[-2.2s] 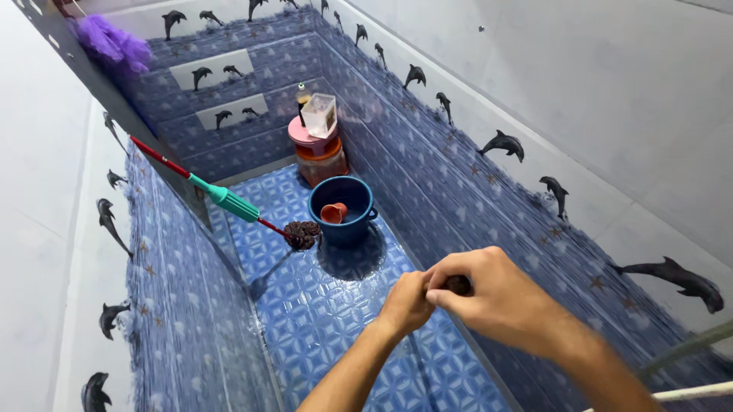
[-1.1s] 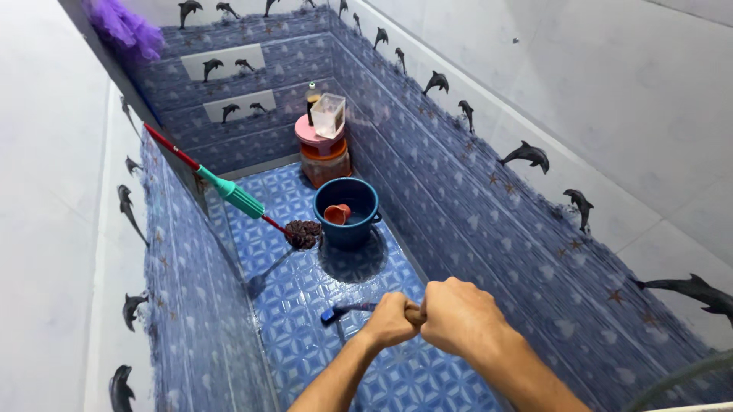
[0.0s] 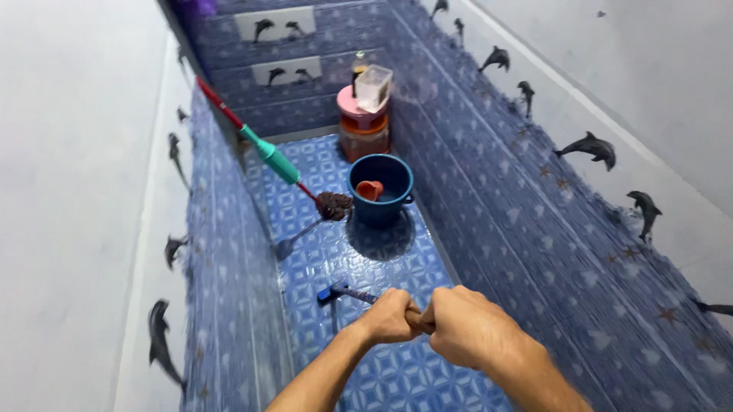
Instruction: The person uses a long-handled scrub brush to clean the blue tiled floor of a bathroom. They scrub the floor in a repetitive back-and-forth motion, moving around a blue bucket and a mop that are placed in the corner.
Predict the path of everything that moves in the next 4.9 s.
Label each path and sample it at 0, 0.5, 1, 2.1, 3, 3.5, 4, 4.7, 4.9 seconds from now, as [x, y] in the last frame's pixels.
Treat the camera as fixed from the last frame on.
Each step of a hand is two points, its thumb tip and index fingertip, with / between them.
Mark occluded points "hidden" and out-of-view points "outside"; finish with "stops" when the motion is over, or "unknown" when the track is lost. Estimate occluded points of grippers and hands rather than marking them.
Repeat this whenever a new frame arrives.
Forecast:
long-handled blue scrub brush: [366, 298] [351, 333] [327, 325] [382, 301] [433, 283] [440, 256] [460, 218] [482, 200] [502, 210]
left hand: [419, 326]/[404, 324] [401, 363]/[391, 364] [363, 363]/[362, 364] [419, 345]/[413, 346] [481, 324]/[474, 326] [482, 295]/[478, 294] [498, 251]/[491, 255] [509, 231]/[512, 229] [533, 247]/[534, 246]
right hand: [444, 332]/[433, 328] [445, 392]/[428, 387] [389, 391]/[383, 383] [426, 358]/[435, 358] [513, 321]/[504, 317] [516, 281]/[498, 279] [518, 239]/[518, 239] [533, 218]/[535, 221] [576, 230]/[573, 229]

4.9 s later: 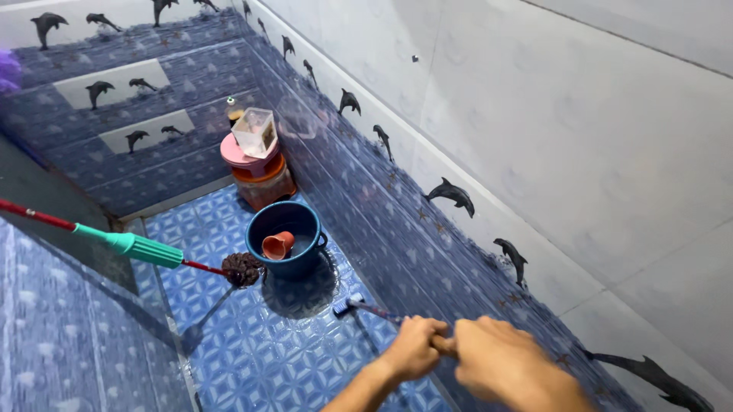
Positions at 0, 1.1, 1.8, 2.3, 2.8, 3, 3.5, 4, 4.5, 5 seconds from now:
long-handled blue scrub brush: [393, 318] [372, 253] [369, 277] [361, 317] [337, 361] [342, 394] [281, 372] outside outside outside
left hand: [437, 344]/[438, 342] [412, 282]/[411, 284] [413, 310]/[417, 309] [404, 350]/[405, 350] [382, 392]/[378, 395] outside [341, 393]/[332, 394] outside outside [282, 409]/[283, 396]
right hand: [467, 358]/[466, 348] [425, 278]/[421, 274] [442, 309]/[429, 304] [438, 360]/[427, 348] outside outside outside outside outside outside

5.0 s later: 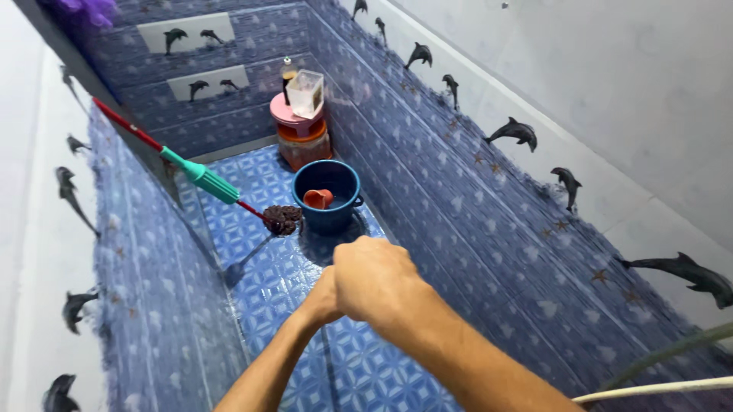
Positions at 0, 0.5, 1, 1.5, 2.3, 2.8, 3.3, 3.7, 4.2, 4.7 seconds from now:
long-handled blue scrub brush: [333, 324] [309, 342] [285, 348] [268, 337] [264, 326] [296, 301] [333, 306] [335, 257] [347, 241] [369, 234]
left hand: [370, 299]/[368, 292] [348, 366]/[344, 370] [337, 376]/[323, 378] [311, 362]/[304, 367] [297, 361]/[296, 361] [345, 333]/[335, 332] [376, 341]/[371, 341] [384, 277]/[378, 283] [388, 270]/[386, 272] [411, 260]/[402, 258]
right hand: [359, 294]/[359, 284] [385, 397]/[378, 385] outside/[343, 396] [331, 394]/[320, 382] [315, 381]/[314, 372] [360, 335]/[364, 332] [388, 358]/[388, 345] [398, 270]/[394, 267] [396, 265]/[401, 265] [414, 238]/[423, 238]

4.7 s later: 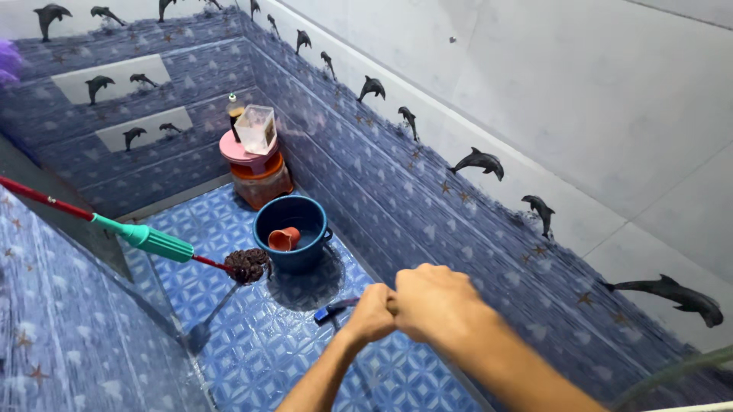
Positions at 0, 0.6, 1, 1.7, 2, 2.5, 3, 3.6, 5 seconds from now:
long-handled blue scrub brush: [352, 302] [406, 281] [438, 259] [403, 214] [405, 219] [382, 216] [391, 253] [380, 249] [363, 240]
left hand: [401, 320]/[390, 319] [454, 303]/[445, 309] [480, 287]/[468, 291] [449, 247]/[431, 250] [450, 250]/[444, 253] [422, 241]/[417, 244] [428, 279]/[430, 275] [409, 279]/[410, 271] [407, 268]/[403, 266]
right hand: [408, 313]/[417, 308] [488, 299]/[484, 296] [522, 288]/[513, 285] [469, 228]/[453, 226] [474, 221]/[456, 220] [437, 225]/[436, 226] [439, 267]/[448, 268] [427, 274]/[423, 270] [408, 243]/[406, 235]

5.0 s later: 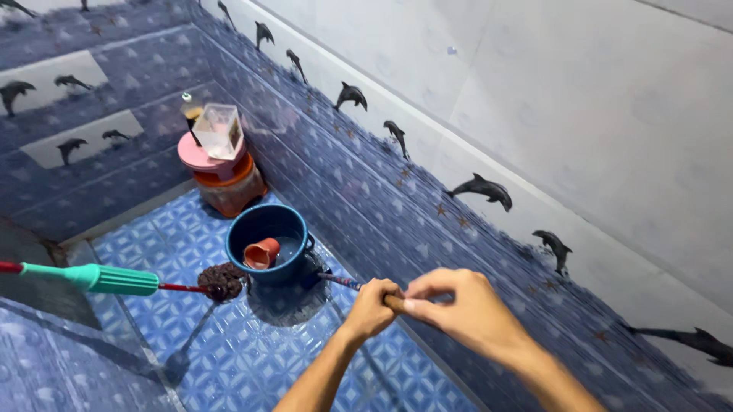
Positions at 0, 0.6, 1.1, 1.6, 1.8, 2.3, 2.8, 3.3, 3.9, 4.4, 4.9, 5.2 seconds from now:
long-handled blue scrub brush: [355, 285] [365, 245] [273, 335] [245, 335] [257, 326] [276, 285] [312, 252] [328, 231] [333, 231] [324, 205] [356, 247] [368, 261]
left hand: [404, 302]/[399, 300] [371, 272]/[359, 225] [290, 310]/[294, 325] [150, 325]/[150, 372] [158, 309]/[157, 355] [169, 234]/[169, 283] [239, 173]/[232, 212] [278, 146]/[264, 181] [297, 153]/[282, 182] [289, 123]/[273, 152] [326, 185]/[304, 207] [336, 200]/[316, 222]
right hand: [409, 308]/[406, 292] [350, 254]/[354, 254] [282, 323]/[281, 320] [262, 338]/[271, 331] [272, 330]/[286, 326] [289, 292]/[301, 293] [321, 268]/[332, 270] [333, 252]/[339, 257] [338, 251]/[343, 260] [330, 230]/[335, 237] [364, 269]/[366, 277] [373, 281]/[376, 291]

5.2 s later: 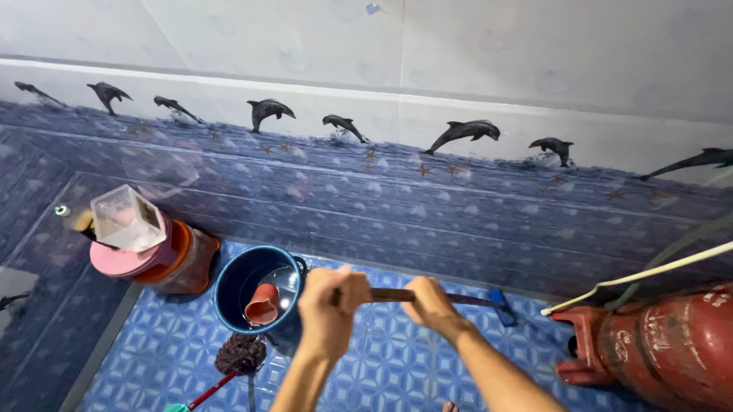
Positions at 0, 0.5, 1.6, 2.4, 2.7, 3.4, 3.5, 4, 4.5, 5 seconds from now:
long-handled blue scrub brush: [400, 295] [408, 256] [406, 276] [379, 254] [444, 292] [390, 233] [384, 235] [438, 297] [407, 289] [443, 322]
left hand: [340, 271]/[334, 309] [363, 207]/[349, 248] [363, 229]/[346, 267] [326, 192]/[310, 233] [408, 247]/[390, 285] [354, 169]/[334, 211] [345, 170]/[324, 213] [401, 253]/[385, 292] [357, 232]/[339, 272] [406, 268]/[385, 306]
right hand: [404, 300]/[413, 307] [410, 266]/[411, 271] [409, 280]/[409, 287] [383, 267]/[386, 278] [444, 297]/[447, 307] [388, 242]/[392, 256] [387, 243]/[387, 255] [438, 300]/[443, 310] [414, 293]/[414, 300] [444, 322]/[444, 330]

